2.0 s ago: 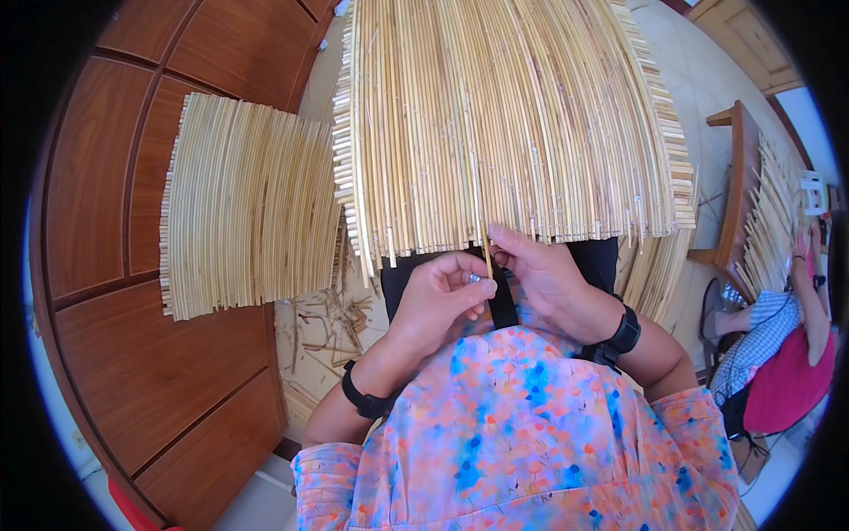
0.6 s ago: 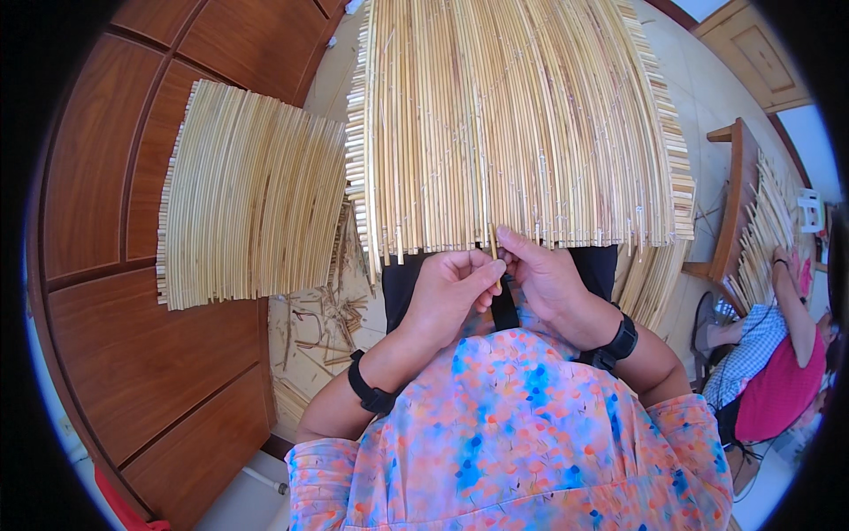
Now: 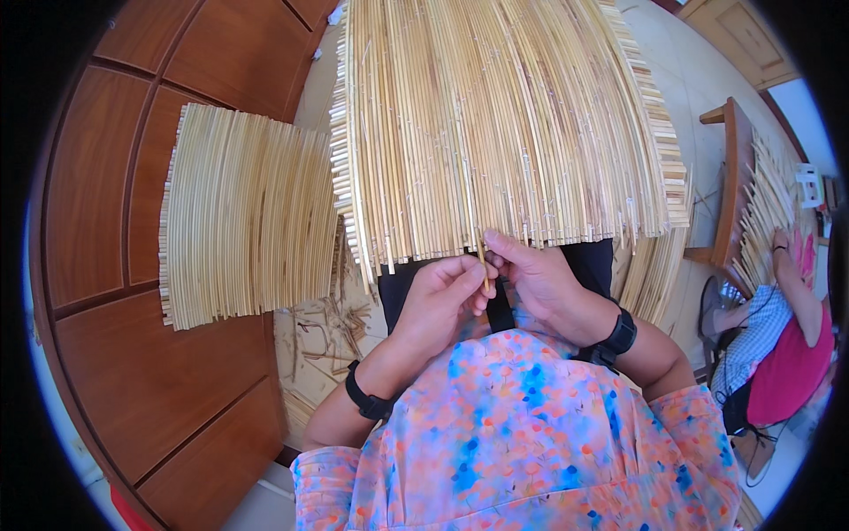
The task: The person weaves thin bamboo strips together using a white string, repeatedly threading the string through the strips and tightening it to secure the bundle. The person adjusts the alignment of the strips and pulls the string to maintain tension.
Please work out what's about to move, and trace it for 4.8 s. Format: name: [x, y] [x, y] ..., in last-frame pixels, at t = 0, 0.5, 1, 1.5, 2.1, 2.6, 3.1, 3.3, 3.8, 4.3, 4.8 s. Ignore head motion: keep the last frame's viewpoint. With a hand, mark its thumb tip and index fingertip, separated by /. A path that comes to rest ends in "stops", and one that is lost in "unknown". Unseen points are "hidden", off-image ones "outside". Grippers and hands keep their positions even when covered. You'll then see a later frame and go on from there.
left hand: [478, 263]/[492, 275] [482, 272]/[484, 277] [479, 270]/[480, 278] [447, 267]/[463, 235] [453, 262]/[466, 224] [457, 263]/[471, 230] [458, 259]/[469, 242] [449, 252]/[457, 246] [451, 256]/[455, 257] [489, 290]/[460, 220] [489, 297]/[469, 221]
right hand: [488, 234]/[487, 249] [488, 237]/[485, 247] [491, 235]/[487, 245] [490, 234]/[482, 233] [487, 236]/[479, 231] [487, 239]/[481, 235] [492, 236]/[491, 237] [491, 240]/[489, 242] [494, 232]/[495, 242] [486, 232]/[487, 242] [487, 231]/[487, 239]

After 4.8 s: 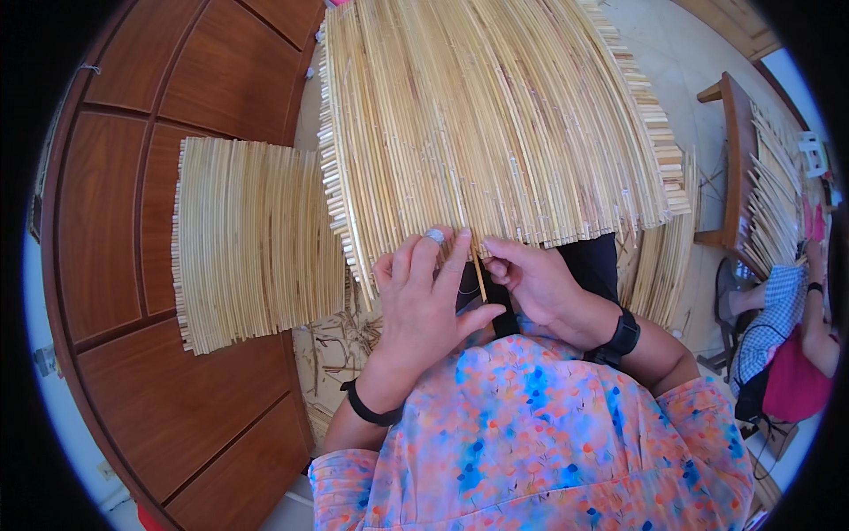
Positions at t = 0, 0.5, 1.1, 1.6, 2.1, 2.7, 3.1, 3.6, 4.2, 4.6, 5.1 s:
woven bamboo strip mat: [478, 109] [481, 112] [479, 112] [479, 110] [481, 109] [481, 107] [482, 109] [477, 108] [465, 104] [443, 104] [445, 101]
white string: [464, 295] [460, 273] hidden hidden hidden [461, 287] [461, 287] [461, 287] [461, 287] [445, 278] [438, 295]
left hand: [492, 307]/[465, 234] [484, 297]/[468, 298] [478, 281]/[481, 294] [475, 276]/[480, 292] [474, 274]/[484, 286] [450, 274]/[458, 235] [445, 270]/[464, 232] [440, 319]/[441, 304] [438, 292]/[435, 283] [423, 273]/[425, 261] [408, 294]/[406, 290]
right hand: [485, 241]/[486, 249] [483, 241]/[487, 254] [482, 242]/[488, 249] [483, 241]/[489, 250] [482, 240]/[495, 253] [483, 239]/[485, 248] [486, 242]/[483, 253] [522, 324]/[507, 306] [501, 232]/[469, 201] [497, 224]/[463, 188] [502, 217]/[457, 186]

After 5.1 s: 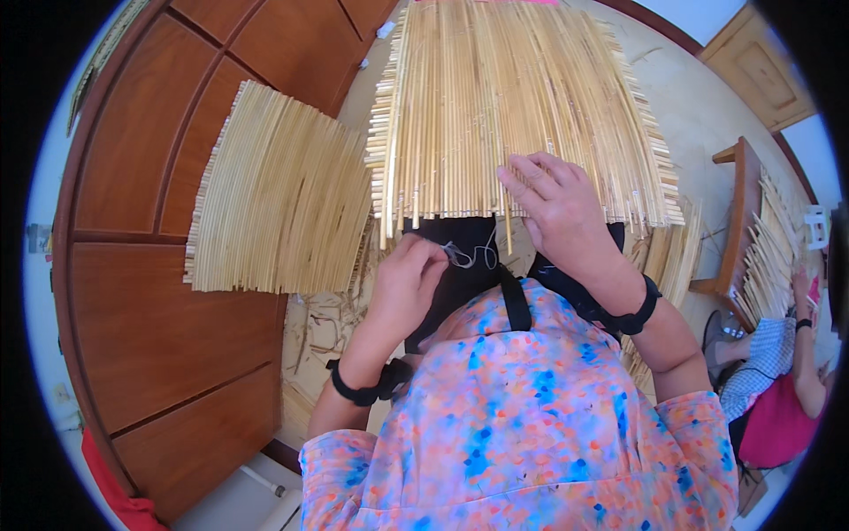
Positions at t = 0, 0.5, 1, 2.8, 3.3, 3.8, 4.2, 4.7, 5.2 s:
woven bamboo strip mat: [509, 101] [504, 99] [515, 97] outside outside outside [496, 74] [498, 86] [499, 89]
white string: [472, 255] [430, 302] [484, 248] outside outside [535, 12] [509, 147] [485, 245] [485, 246]
metal needle: hidden [342, 358] hidden outside outside [536, 33] hidden hidden hidden
left hand: [435, 262]/[435, 256] [314, 338]/[316, 342] [478, 248]/[483, 242] outside outside [531, 54]/[531, 33] [485, 208]/[483, 205] [479, 218]/[480, 222] [477, 215]/[482, 214]
right hand: [534, 207]/[504, 170] [527, 207]/[501, 170] [533, 214]/[509, 170] outside outside [562, 1]/outside [523, 187]/[499, 143] [516, 213]/[495, 162] [515, 214]/[497, 166]

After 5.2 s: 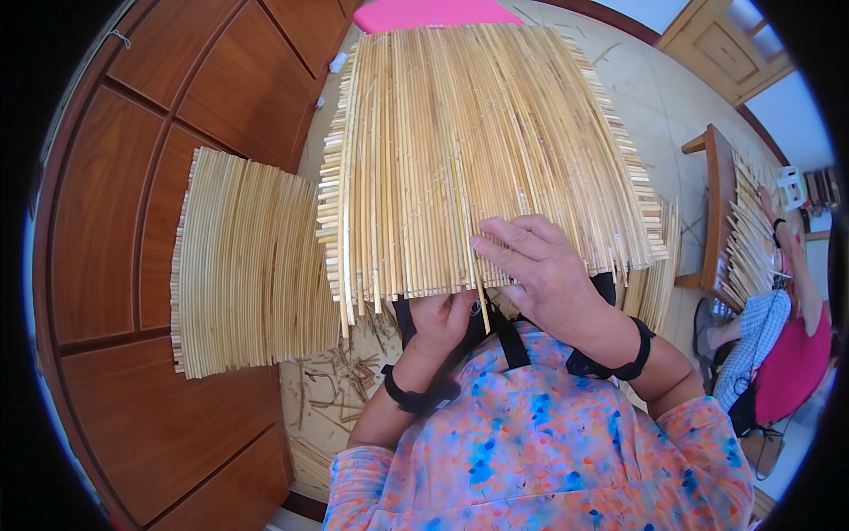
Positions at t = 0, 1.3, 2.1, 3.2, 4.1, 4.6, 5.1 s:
woven bamboo strip mat: [475, 151] [504, 138] [507, 141] [503, 143] [545, 142] stops
white string: [475, 309] [477, 294] [493, 240] hidden hidden [209, 28] [208, 70]
left hand: [462, 279]/[467, 277] [459, 264]/[468, 243] [470, 197]/[475, 202] unknown
right hand: [503, 282]/[481, 239] [528, 321]/[517, 305] [489, 259]/[488, 282] [487, 262]/[490, 278] [467, 167]/[438, 140] [482, 208]/[455, 200] [502, 199]/[461, 141]

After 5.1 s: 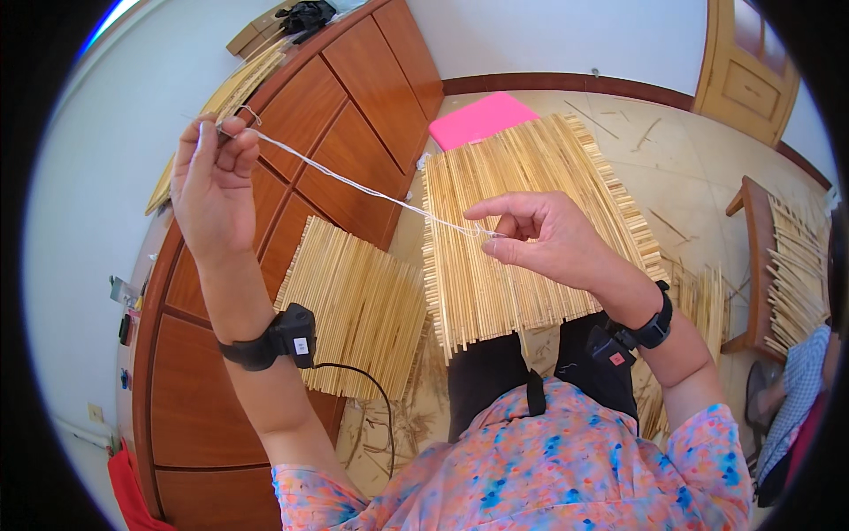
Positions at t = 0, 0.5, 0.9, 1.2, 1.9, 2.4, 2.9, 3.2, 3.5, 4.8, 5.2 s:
woven bamboo strip mat: [533, 215] [533, 215] [533, 215] [533, 215] [529, 242] [530, 243] [531, 245] [532, 246] [533, 245] [516, 166] [549, 161]
white string: [365, 189] [349, 183] [339, 198] [326, 198] [481, 311] [507, 318] [509, 316] hidden hidden [387, 238] [434, 209]
metal needle: [210, 125] [194, 148] [181, 152] [170, 172] [366, 243] [508, 296] [512, 291] [522, 281] hidden hidden hidden
left hand: [200, 130]/[211, 119] [174, 149]/[181, 143] [170, 151]/[173, 150] [162, 168]/[166, 164] [441, 297]/[448, 289] [485, 319]/[496, 311] [487, 321]/[494, 315] [500, 313]/[499, 313] [500, 309]/[498, 309] [482, 104]/[497, 102] [504, 112]/[520, 107]
right hand: [486, 248]/[466, 221] [483, 234]/[472, 241] [492, 263]/[488, 271] [506, 254]/[496, 251] [533, 345]/[527, 349] [528, 324]/[524, 330] [528, 327]/[523, 331] [528, 328]/[523, 327] [529, 341]/[528, 347] [553, 123]/[541, 93] [578, 122]/[558, 94]

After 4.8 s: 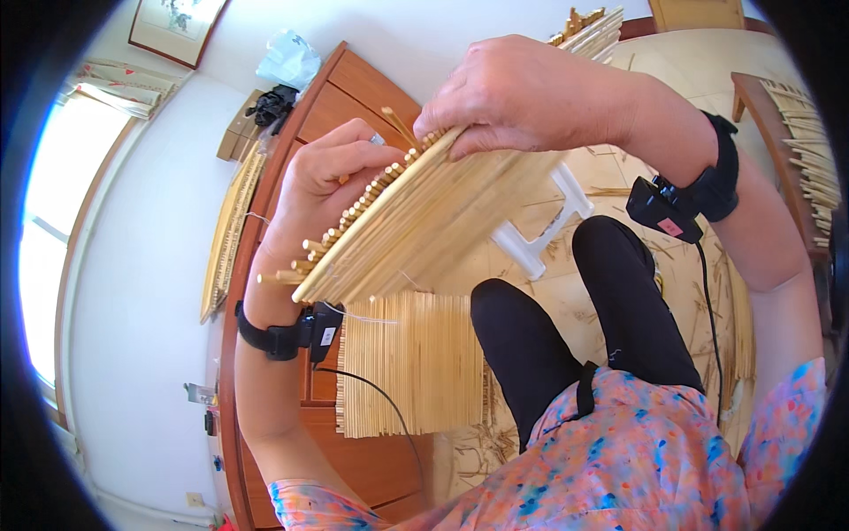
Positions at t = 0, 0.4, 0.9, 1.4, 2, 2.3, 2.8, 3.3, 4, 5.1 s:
woven bamboo strip mat: [444, 212] [461, 201] [460, 213] [446, 257] [402, 115] [450, 200] [495, 247] [493, 253] [524, 256] [521, 250]
white string: [361, 317] [386, 282] [419, 307] [348, 279] [269, 244] [269, 244] [432, 309] [456, 311] [484, 339] [465, 340]
metal needle: hidden hidden hidden [504, 245] [475, 33] hidden hidden hidden hidden hidden
left hand: [391, 172]/[403, 163] [412, 170]/[424, 158] [408, 173]/[416, 164] [416, 222]/[422, 201] [223, 353]/[209, 338] [451, 306]/[453, 293] [530, 320]/[529, 306] [509, 357]/[509, 354] [474, 393]/[476, 393] [478, 338]/[476, 333]
right hand: [460, 155]/[433, 135] [473, 147]/[442, 132] [479, 153]/[435, 134] [493, 210]/[458, 191] [454, 30]/[415, 2] [497, 202]/[468, 191] [542, 318]/[523, 299] [543, 325]/[522, 308] [552, 349]/[536, 336] [580, 326]/[567, 316]

